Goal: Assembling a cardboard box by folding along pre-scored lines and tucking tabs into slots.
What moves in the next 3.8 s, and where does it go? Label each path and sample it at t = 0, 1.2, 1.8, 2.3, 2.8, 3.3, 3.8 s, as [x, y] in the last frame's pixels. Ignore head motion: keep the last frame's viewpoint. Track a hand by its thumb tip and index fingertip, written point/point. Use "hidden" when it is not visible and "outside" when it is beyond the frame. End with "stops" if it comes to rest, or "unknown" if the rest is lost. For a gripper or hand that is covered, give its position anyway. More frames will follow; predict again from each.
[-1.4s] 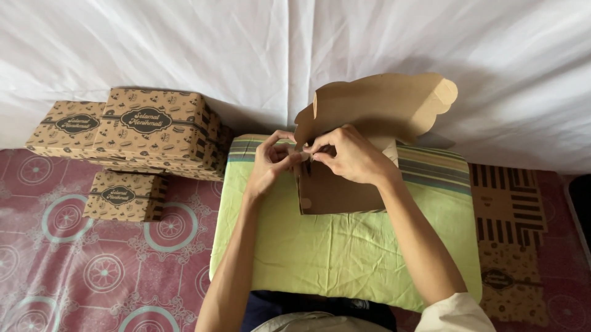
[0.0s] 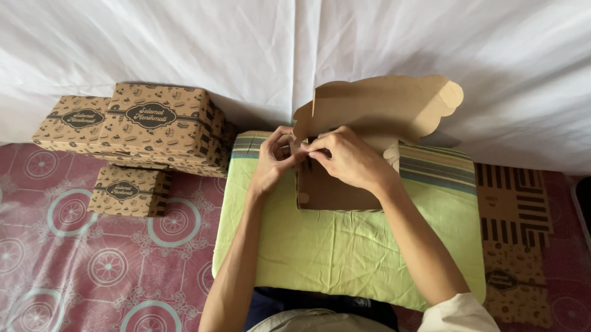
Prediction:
left hand: [307, 155]/[301, 137] [288, 155]/[302, 140] [307, 150]/[302, 143] stops

